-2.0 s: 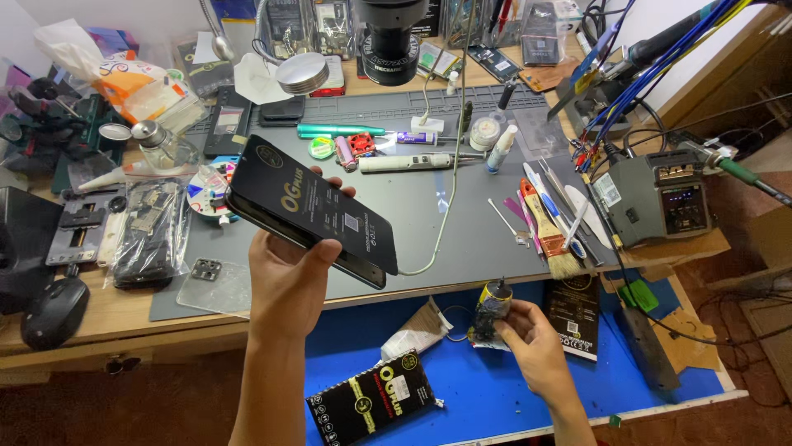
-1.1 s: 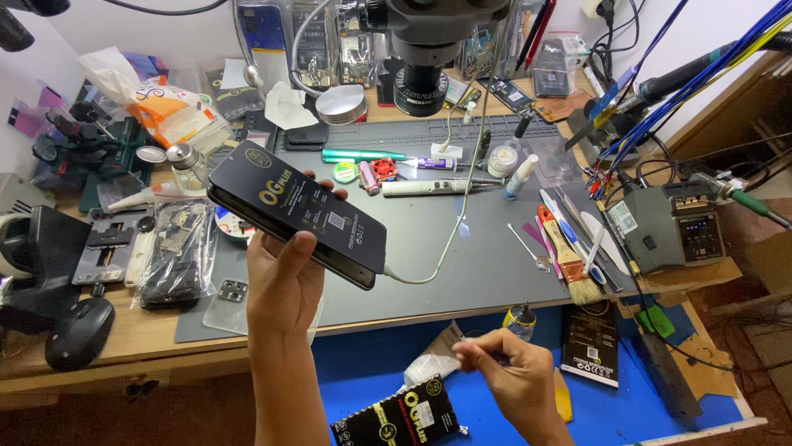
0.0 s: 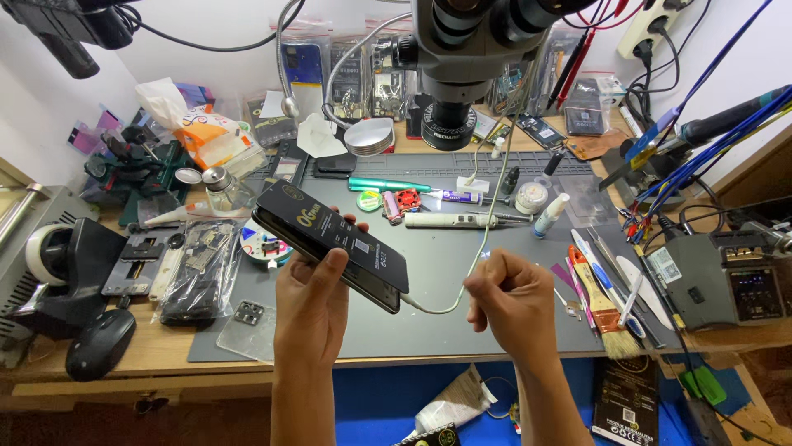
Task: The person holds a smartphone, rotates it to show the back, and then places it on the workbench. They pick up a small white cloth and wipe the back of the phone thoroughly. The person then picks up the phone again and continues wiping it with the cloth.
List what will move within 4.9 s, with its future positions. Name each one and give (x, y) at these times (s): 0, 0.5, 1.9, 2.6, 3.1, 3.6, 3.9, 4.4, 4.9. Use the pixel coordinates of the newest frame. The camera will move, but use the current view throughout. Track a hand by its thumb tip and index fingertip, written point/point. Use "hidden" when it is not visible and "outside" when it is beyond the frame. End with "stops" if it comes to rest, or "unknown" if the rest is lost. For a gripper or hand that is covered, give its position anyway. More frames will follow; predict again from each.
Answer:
black smartphone with printed screen film: (330, 245) (374, 262) (382, 265) (372, 265) (331, 257) (369, 274) (371, 276) (383, 294) (375, 283)
left hand: (337, 255)/(333, 217) (398, 291)/(381, 237) (414, 303)/(394, 244) (401, 295)/(381, 229) (321, 267)/(345, 216) (386, 313)/(383, 231) (392, 320)/(387, 230) (400, 364)/(406, 247) (386, 340)/(396, 236)
right hand: (465, 272)/(494, 300) (439, 294)/(437, 272) (416, 324)/(417, 263) (405, 332)/(410, 272) (404, 349)/(415, 298) (432, 323)/(412, 281) (418, 316)/(411, 276) (413, 329)/(411, 276) (414, 329)/(417, 268)

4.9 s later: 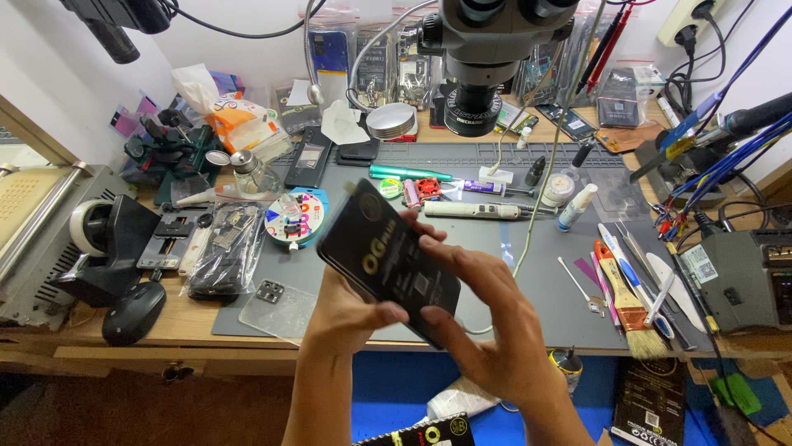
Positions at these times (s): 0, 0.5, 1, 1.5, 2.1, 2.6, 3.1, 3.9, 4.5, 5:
black smartphone with printed screen film: (390, 261) (341, 229) (360, 235) (356, 233) (365, 243) (380, 237) (383, 237) (361, 291) (375, 339) (359, 341)
white charging cable: (530, 228) (530, 228) (530, 228) (530, 228) (530, 228) (530, 228) (530, 228) (530, 228) (537, 263) (553, 249)
left hand: (398, 314)/(413, 216) (321, 235)/(345, 196) (358, 244)/(364, 198) (346, 246)/(364, 197) (305, 228)/(390, 202) (322, 222)/(403, 201) (331, 227)/(406, 204) (338, 334)/(373, 235) (359, 390)/(377, 287) (335, 397)/(359, 290)
right hand: (428, 310)/(434, 249) (432, 301)/(459, 270) (434, 297)/(464, 251) (428, 333)/(479, 247) (421, 282)/(419, 244) (426, 286)/(416, 270) (429, 277)/(420, 258) (457, 377)/(464, 332) (459, 372)/(464, 358) (488, 343)/(478, 321)

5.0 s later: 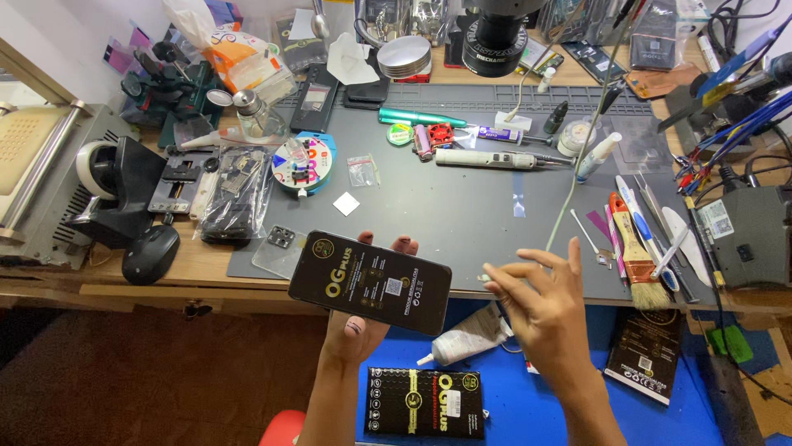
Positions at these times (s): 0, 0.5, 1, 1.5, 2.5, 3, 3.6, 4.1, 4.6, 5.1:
black smartphone with printed screen film: (370, 284) (407, 326) (408, 324) (396, 294) (336, 316) (370, 332) (370, 328) (370, 327) (374, 327) (359, 324)
white charging cable: (568, 198) (523, 188) stops
left hand: (349, 333)/(369, 235) (389, 378)/(422, 280) (401, 376)/(428, 284) (354, 290)/(414, 258) (282, 343)/(360, 271) (336, 376)/(393, 283) (331, 371)/(407, 287) (326, 366)/(409, 288) (333, 365)/(410, 288) (319, 364)/(390, 279)
right hand: (494, 288)/(486, 268) (447, 353)/(442, 314) (448, 367)/(448, 307) (440, 358)/(443, 323) (463, 338)/(452, 345) (415, 371)/(428, 309) (438, 388)/(432, 357) (446, 385)/(438, 354) (439, 384)/(431, 353) (463, 326)/(463, 300)

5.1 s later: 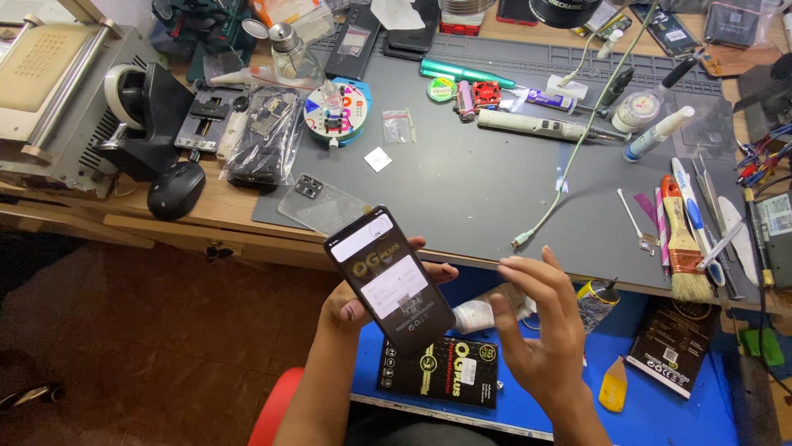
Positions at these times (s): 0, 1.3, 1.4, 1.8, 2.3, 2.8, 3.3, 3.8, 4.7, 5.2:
black smartphone with printed screen film: (390, 282) (347, 294) (371, 291) (431, 288) (427, 291) (433, 297) (499, 264) (493, 232) (596, 215) (607, 211)
black OG Plus screen protector box: (437, 369) (437, 369) (437, 369) (437, 369) (437, 369) (437, 369) (437, 369) (437, 369) (427, 249) (505, 210)
left hand: (347, 317)/(424, 240) (304, 324)/(372, 243) (319, 312)/(400, 246) (378, 291)/(470, 251) (387, 299)/(466, 251) (396, 314)/(471, 257) (359, 276)/(435, 228) (411, 306)/(424, 285) (411, 287)/(386, 229) (451, 227)/(472, 217)
right hand: (498, 296)/(502, 270) (432, 298)/(391, 305) (457, 292)/(414, 289) (481, 312)/(447, 294) (478, 317)/(449, 297) (481, 341)/(440, 303) (513, 309)/(517, 289) (520, 254)/(529, 248) (618, 254)/(631, 240) (625, 248)/(645, 238)

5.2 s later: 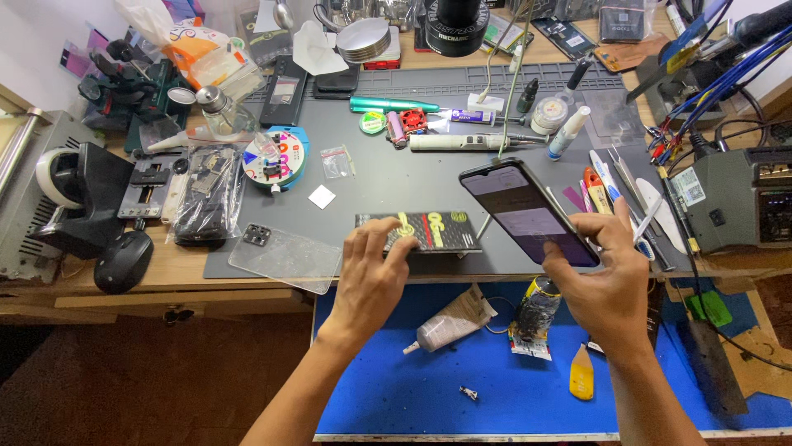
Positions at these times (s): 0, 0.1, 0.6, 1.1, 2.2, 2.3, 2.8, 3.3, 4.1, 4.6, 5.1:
black smartphone with printed screen film: (528, 214) (512, 211) (497, 205) (481, 209) (432, 245) (431, 248) (428, 249) (420, 249) (425, 254) stops
black OG Plus screen protector box: (418, 234) (417, 239) (394, 244) (423, 253) stops
clear phone back cover: (286, 258) (286, 258) (286, 258) (286, 258) (286, 258) (286, 258) (286, 258) (286, 258) (291, 275) (355, 332) (394, 354)
left hand: (396, 251)/(412, 239) (399, 261)/(412, 249) (379, 229)/(383, 215) (409, 228)/(411, 193) (397, 286)/(373, 199) (398, 292)/(378, 202) (390, 298)/(374, 210) (244, 251)/(260, 216) (147, 301)/(150, 278) (248, 290)/(302, 243) (292, 303)/(361, 247)
right hand: (550, 245)/(564, 234) (537, 239)/(547, 228) (519, 233)/(530, 213) (506, 231)/(513, 215) (455, 265)/(450, 253) (454, 268)/(447, 257) (454, 285)/(446, 260) (419, 279)/(420, 252) (333, 315)/(336, 236) (444, 347)/(413, 322) (455, 378)/(401, 376)

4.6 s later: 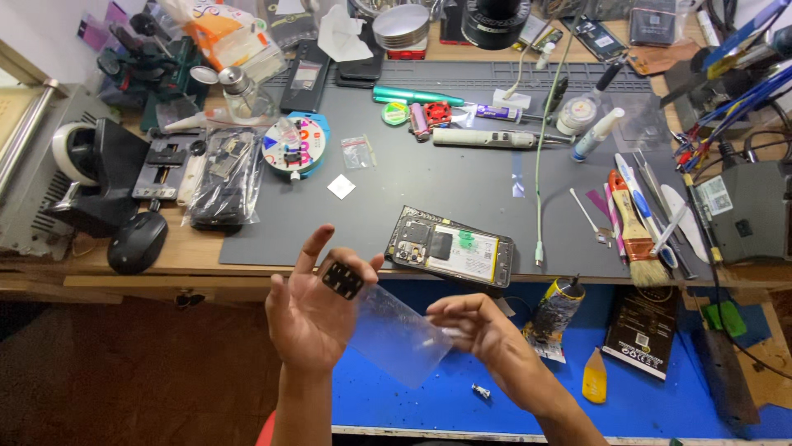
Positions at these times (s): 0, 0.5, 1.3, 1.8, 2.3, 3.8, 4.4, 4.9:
clear phone back cover: (386, 325) (435, 345) (448, 247) (449, 246) (448, 245) (455, 246) (460, 241) (463, 241)
left hand: (279, 277)/(332, 231) (329, 293)/(396, 238) (306, 249)/(319, 215) (320, 246)/(328, 218) (349, 248)/(351, 227) (476, 240)/(473, 202) (479, 248)/(480, 208) (479, 249)/(487, 207)
right hand: (476, 344)/(438, 317) (487, 375)/(425, 371) (482, 277)/(471, 249) (488, 282)/(476, 252) (486, 282)/(474, 251) (484, 279)/(480, 247) (490, 280)/(496, 243) (495, 295)/(500, 258)

